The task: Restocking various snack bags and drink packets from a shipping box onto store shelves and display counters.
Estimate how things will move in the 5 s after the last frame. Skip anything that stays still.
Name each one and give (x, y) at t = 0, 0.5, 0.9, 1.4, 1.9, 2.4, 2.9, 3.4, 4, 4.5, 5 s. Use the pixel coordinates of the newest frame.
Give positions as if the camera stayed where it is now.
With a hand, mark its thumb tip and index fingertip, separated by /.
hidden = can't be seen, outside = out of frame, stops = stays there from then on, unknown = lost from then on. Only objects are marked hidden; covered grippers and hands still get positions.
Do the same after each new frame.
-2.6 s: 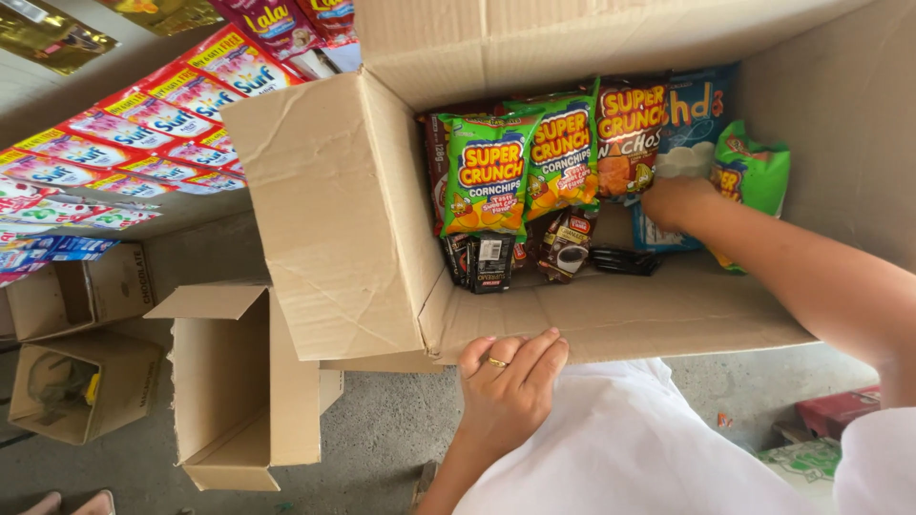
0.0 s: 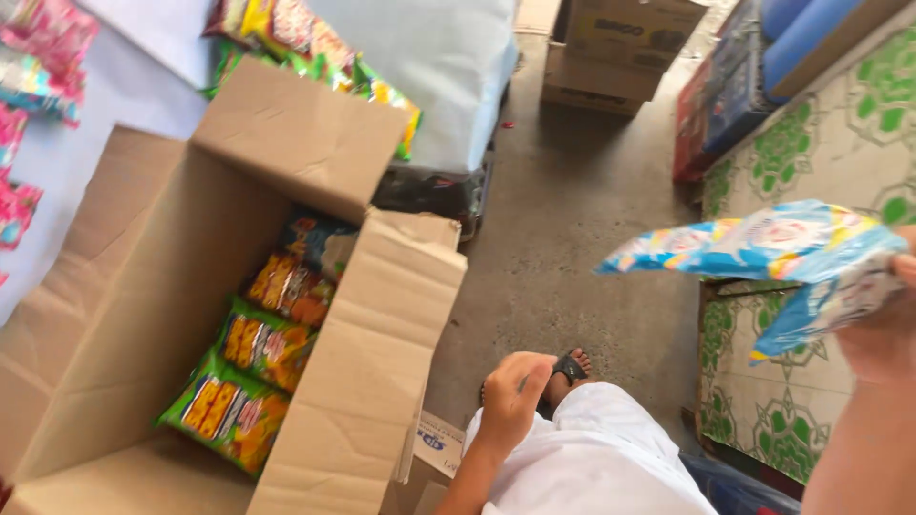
blue Bear Brand milk sachet strip: hidden (785, 295) (817, 307) (874, 332) (852, 273) (889, 240) (856, 241) (797, 242) (865, 236) (859, 257) (891, 288)
left hand: (541, 364)/(550, 364) (639, 215)/(679, 219) (680, 212)/(677, 205) (850, 267)/(865, 250) (837, 266)/(825, 274) (869, 233)/(855, 242) (761, 214)/(744, 227) (773, 209)/(784, 231) (869, 193)/(883, 214) (838, 204)/(861, 214) (831, 259)/(823, 251)

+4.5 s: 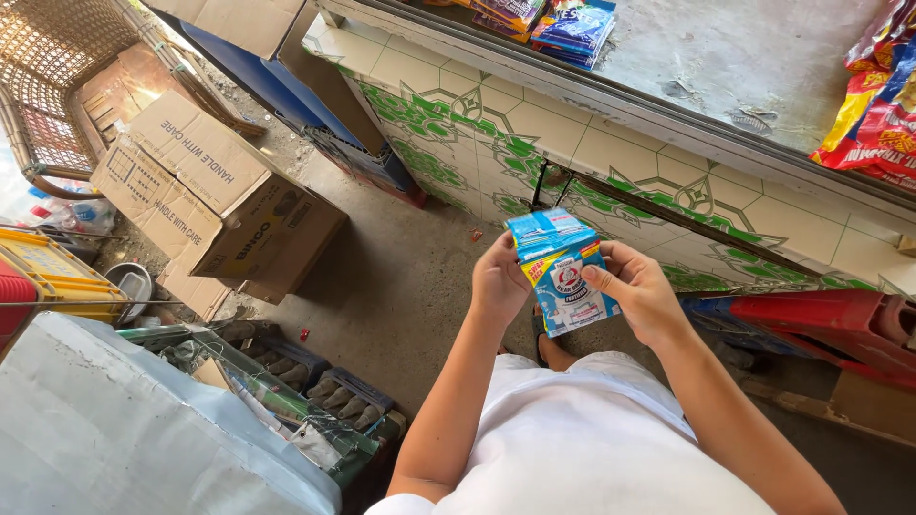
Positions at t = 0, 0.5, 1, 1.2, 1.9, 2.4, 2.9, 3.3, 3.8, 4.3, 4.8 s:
blue Bear Brand milk sachet strip: (564, 272) (603, 254) (620, 225) (620, 228) (624, 235) (617, 260) (600, 286) (589, 278) (588, 271) (659, 94) (647, 48)
left hand: (508, 246)/(525, 224) (557, 260)/(545, 244) (583, 270)/(579, 270) (588, 279)/(582, 271) (588, 282)/(583, 274) (560, 281)/(566, 285) (554, 255)/(563, 243) (594, 284)/(558, 232) (594, 275)/(548, 216) (503, 243)/(511, 231) (485, 248)/(491, 245)
right hand: (587, 272)/(579, 253) (630, 230)/(617, 226) (651, 206)/(642, 201) (644, 211)/(638, 204) (646, 218)/(646, 214) (635, 248)/(642, 239) (612, 273)/(618, 266) (604, 269)/(621, 240) (598, 253)/(597, 224) (686, 73)/(693, 61) (676, 12)/(681, 17)

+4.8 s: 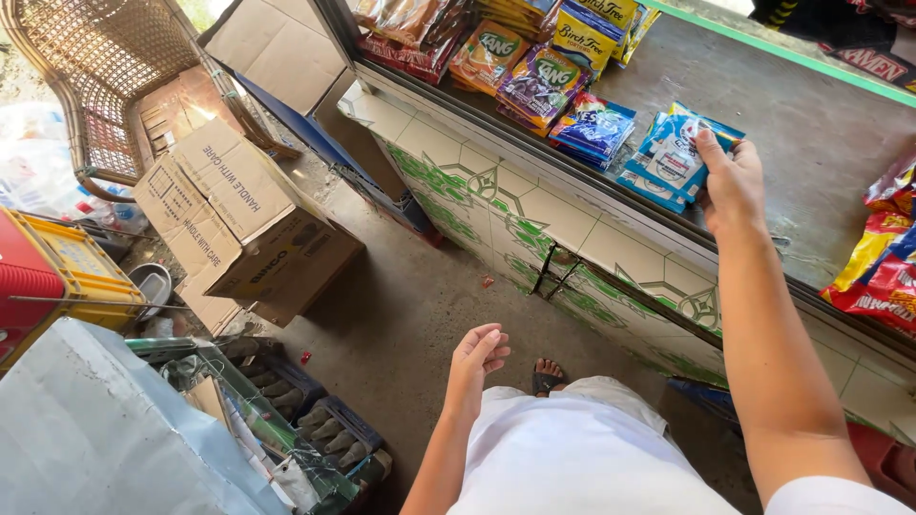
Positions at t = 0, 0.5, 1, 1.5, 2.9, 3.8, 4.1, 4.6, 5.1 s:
blue Bear Brand milk sachet strip: (676, 157) (662, 160) (657, 162) (645, 160) hidden hidden hidden hidden hidden
left hand: (493, 334)/(500, 328) (499, 328)/(505, 324) (507, 331)/(512, 326) (505, 338)/(510, 334) outside outside outside outside outside
right hand: (707, 130)/(712, 132) (665, 163)/(707, 133) (653, 182)/(714, 128) (650, 179)/(697, 133) (479, 472)/(477, 469) outside outside outside outside

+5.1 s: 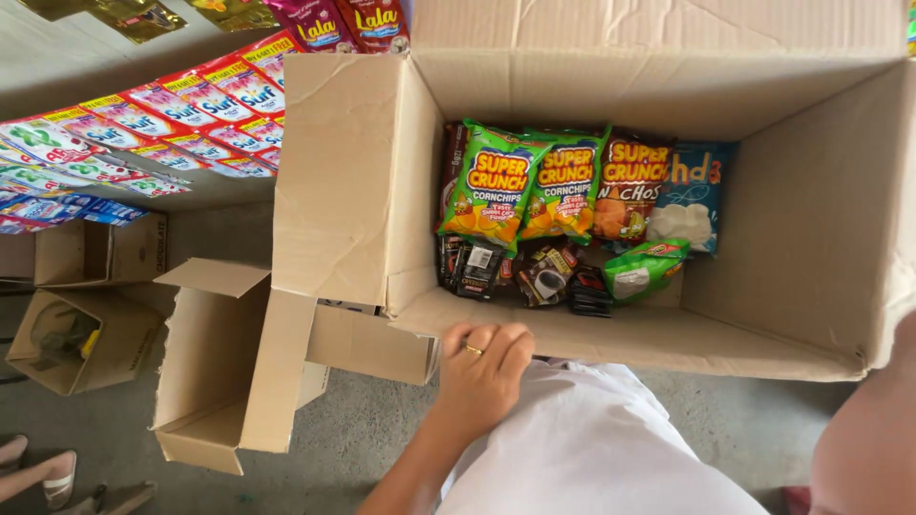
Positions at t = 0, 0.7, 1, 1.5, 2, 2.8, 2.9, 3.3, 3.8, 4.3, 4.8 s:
brown Great Taste coffee sachets: (547, 275) (537, 276) (536, 276) (547, 268) (567, 227) (730, 471) (741, 501) outside outside outside outside
left hand: (518, 355)/(526, 341) (523, 349)/(530, 341) (524, 349)/(527, 342) (518, 343)/(525, 338) (526, 338)/(535, 318) (660, 485)/(684, 438) (674, 500)/(704, 464) outside/(725, 501) outside outside outside
right hand: (898, 215)/(896, 199) (546, 266)/(548, 266) (542, 268)/(540, 258) (575, 270)/(560, 250) (590, 258)/(583, 203) (725, 495)/(748, 431) outside/(753, 462) outside outside outside outside

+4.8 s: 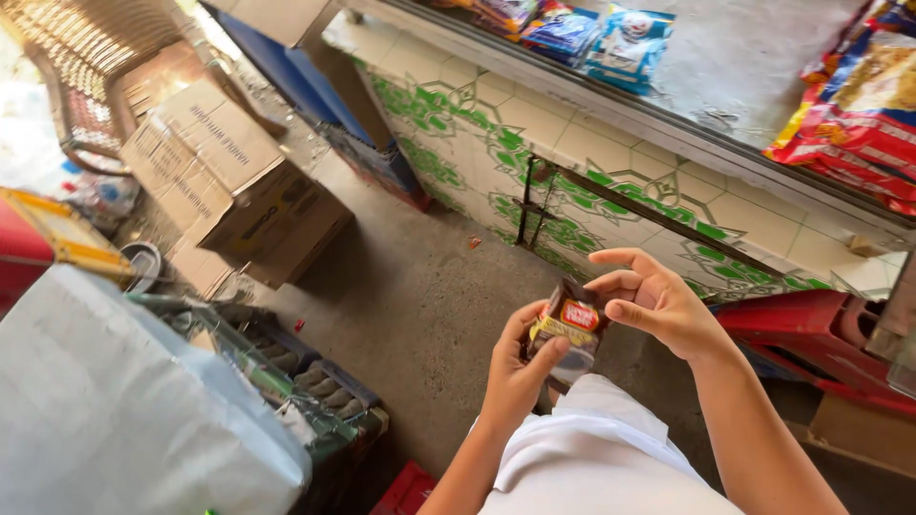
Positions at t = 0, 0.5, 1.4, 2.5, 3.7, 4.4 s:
brown Great Taste coffee sachets: (567, 333) (697, 212) (733, 94) (672, 89) hidden hidden
left hand: (570, 347)/(560, 309) (678, 163)/(676, 144) (646, 85)/(646, 95) (674, 130)/(670, 99) (424, 482)/(422, 475) outside
right hand: (605, 308)/(589, 272) (723, 212)/(729, 191) (764, 81)/(781, 72) (680, 95)/(710, 75) (491, 385)/(484, 375) (458, 473)/(451, 473)

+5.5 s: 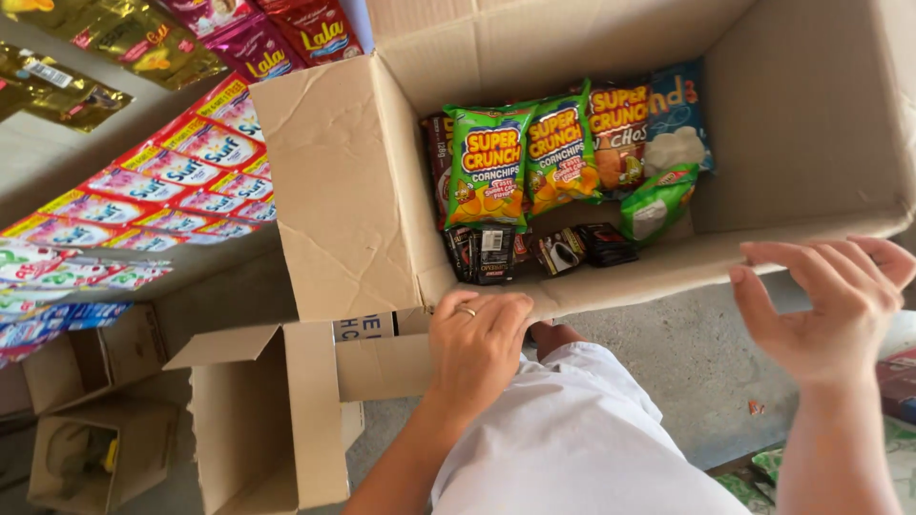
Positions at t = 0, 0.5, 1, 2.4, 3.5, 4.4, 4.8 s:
brown Great Taste coffee sachets: (561, 250) (561, 250) (518, 278) (500, 206) outside outside outside
left hand: (527, 317)/(526, 305) (497, 339)/(503, 337) (462, 352)/(469, 347) (479, 342)/(467, 307) outside/(714, 457) outside outside
right hand: (746, 262)/(757, 260) (637, 247)/(636, 229) (531, 293)/(526, 273) (528, 209)/(552, 180) (705, 512)/(696, 485) outside outside

